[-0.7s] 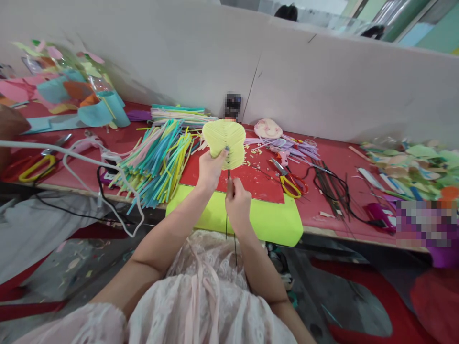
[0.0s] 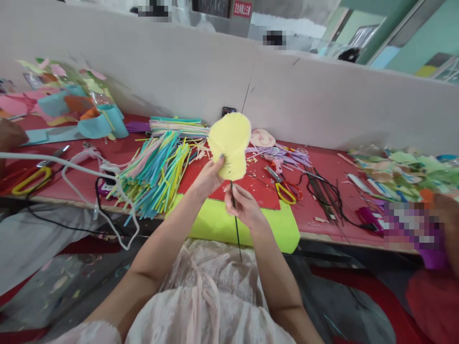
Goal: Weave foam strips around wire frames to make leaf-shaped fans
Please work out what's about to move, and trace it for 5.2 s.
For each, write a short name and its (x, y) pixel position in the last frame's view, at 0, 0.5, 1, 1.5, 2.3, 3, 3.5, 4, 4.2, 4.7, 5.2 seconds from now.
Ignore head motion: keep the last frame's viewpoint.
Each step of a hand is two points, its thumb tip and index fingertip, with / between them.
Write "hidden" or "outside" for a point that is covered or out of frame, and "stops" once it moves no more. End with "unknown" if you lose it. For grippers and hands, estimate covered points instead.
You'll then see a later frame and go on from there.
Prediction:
yellow and beige woven fan with wire stem: (230, 145) (227, 154) (224, 154) (242, 155) (199, 146) (190, 145) (209, 154) (217, 146) (213, 129) (217, 145) (211, 159)
left hand: (224, 155)/(232, 154) (229, 165)/(229, 163) (224, 164)/(227, 161) (228, 162)/(238, 162) (205, 154)/(201, 149) (196, 152)/(193, 149) (216, 163)/(212, 158) (222, 157)/(219, 152) (212, 139)/(212, 136) (217, 149)/(217, 147) (218, 166)/(213, 159)
right hand: (235, 187)/(227, 191) (242, 197)/(235, 195) (240, 197)/(236, 195) (244, 193)/(239, 197) (244, 212)/(243, 209) (267, 225)/(266, 226) (254, 206)/(254, 210) (231, 182)/(235, 190) (222, 168)/(226, 178) (225, 174)/(227, 185) (240, 175)/(240, 178)

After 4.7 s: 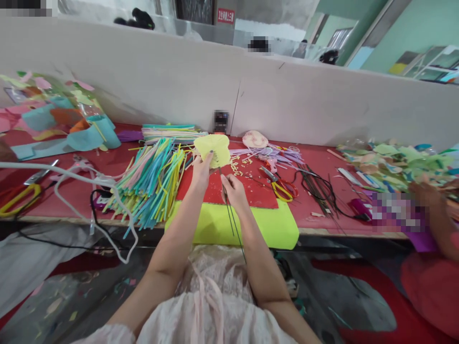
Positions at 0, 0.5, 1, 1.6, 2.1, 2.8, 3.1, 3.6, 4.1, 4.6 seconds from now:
yellow and beige woven fan with wire stem: (213, 150) (208, 164) (208, 165) (205, 167) (204, 166) (202, 170) (199, 166) stops
left hand: (213, 154)/(212, 152) (215, 171)/(209, 164) (215, 171)/(212, 168) (213, 172)/(208, 167) (213, 171)/(208, 166) (210, 172)/(205, 168) (207, 170)/(202, 166) (199, 167)/(195, 162) stops
right hand: (222, 178)/(225, 189) (237, 178)/(237, 181) (238, 182)/(235, 184) (237, 176)/(235, 175) (234, 174)/(234, 176) (230, 171)/(230, 174) (230, 170)/(228, 171) (226, 171)/(226, 172) (222, 172)/(224, 175) (220, 174)/(225, 177)

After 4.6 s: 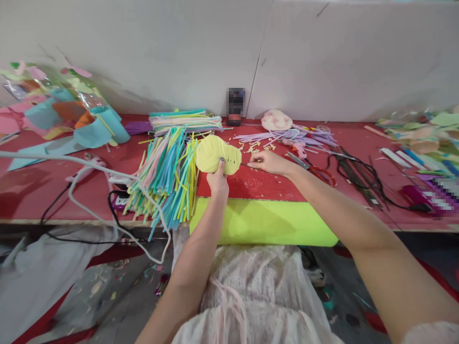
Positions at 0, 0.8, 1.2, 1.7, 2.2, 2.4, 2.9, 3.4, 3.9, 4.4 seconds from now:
yellow and beige woven fan with wire stem: (217, 156) (214, 153) (211, 156) (215, 155) (213, 157) (214, 155) (229, 143) (239, 140) stops
left hand: (223, 160)/(216, 156) (221, 159)/(213, 155) (216, 161)/(209, 158) (221, 161)/(214, 156) (217, 161)/(211, 158) (220, 160)/(213, 156) (235, 146)/(226, 140) (238, 142)/(228, 138) (236, 146)/(228, 141) (241, 146)/(232, 139)
right hand: (247, 166)/(253, 169) (244, 165)/(249, 169) (245, 163)/(244, 166) (244, 164)/(250, 167) (244, 162)/(245, 165) (244, 162)/(245, 166) (261, 169)/(265, 175) (275, 168)/(270, 174) (279, 166)/(271, 167) (279, 166)/(273, 170)

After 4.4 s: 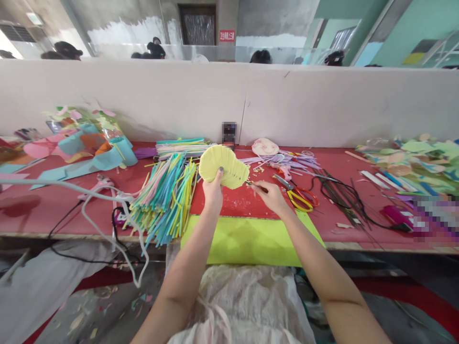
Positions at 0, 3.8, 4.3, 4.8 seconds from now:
yellow and beige woven fan with wire stem: (223, 166) (243, 182) (243, 180) (236, 174)
left hand: (222, 171)/(217, 165) (199, 167)/(212, 161) stops
right hand: (254, 186)/(251, 189) (268, 183)/(267, 183) stops

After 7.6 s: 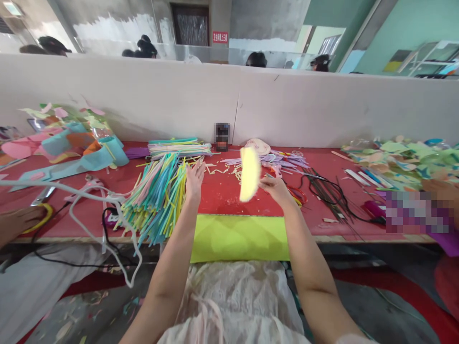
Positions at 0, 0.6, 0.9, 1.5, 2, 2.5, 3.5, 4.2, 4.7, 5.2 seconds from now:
yellow and beige woven fan with wire stem: (250, 173) (224, 168) (217, 167) (216, 165) (226, 154) (217, 167) (222, 170) stops
left hand: (187, 167)/(202, 162) (210, 174)/(212, 170) (213, 171)/(212, 168) (216, 166)/(210, 160) (207, 161)/(217, 160) (214, 168)/(209, 161) (216, 172)/(212, 165) stops
right hand: (257, 183)/(255, 184) (253, 181)/(251, 179) (245, 184)/(241, 182) (240, 186)/(238, 191) (250, 179)/(247, 180) (245, 185)/(243, 184) (247, 184)/(247, 187) (247, 184)/(249, 187) (246, 184)/(249, 188) (244, 186)/(247, 189)

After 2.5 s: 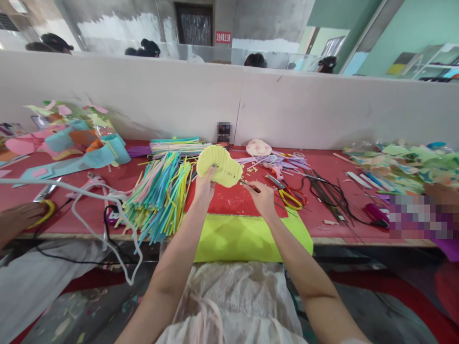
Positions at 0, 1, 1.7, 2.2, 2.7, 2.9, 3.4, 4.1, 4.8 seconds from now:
yellow and beige woven fan with wire stem: (219, 166) (224, 170) (225, 170) (225, 171) (223, 171) (228, 165) (225, 174) (220, 172) (218, 175)
left hand: (216, 168)/(211, 161) (218, 171)/(214, 165) (218, 171)/(215, 164) (219, 172)/(216, 165) (218, 172)/(215, 166) (207, 167)/(209, 163) (218, 173)/(215, 168) (213, 172)/(211, 167) (213, 174)/(210, 169)
right hand: (247, 186)/(245, 185) (249, 184)/(249, 187) (249, 184)/(251, 188) (248, 185)/(250, 189) (246, 186)/(248, 189) (252, 182)/(252, 185) (254, 188)/(251, 187) (249, 186)/(247, 185) (251, 191)/(252, 194)

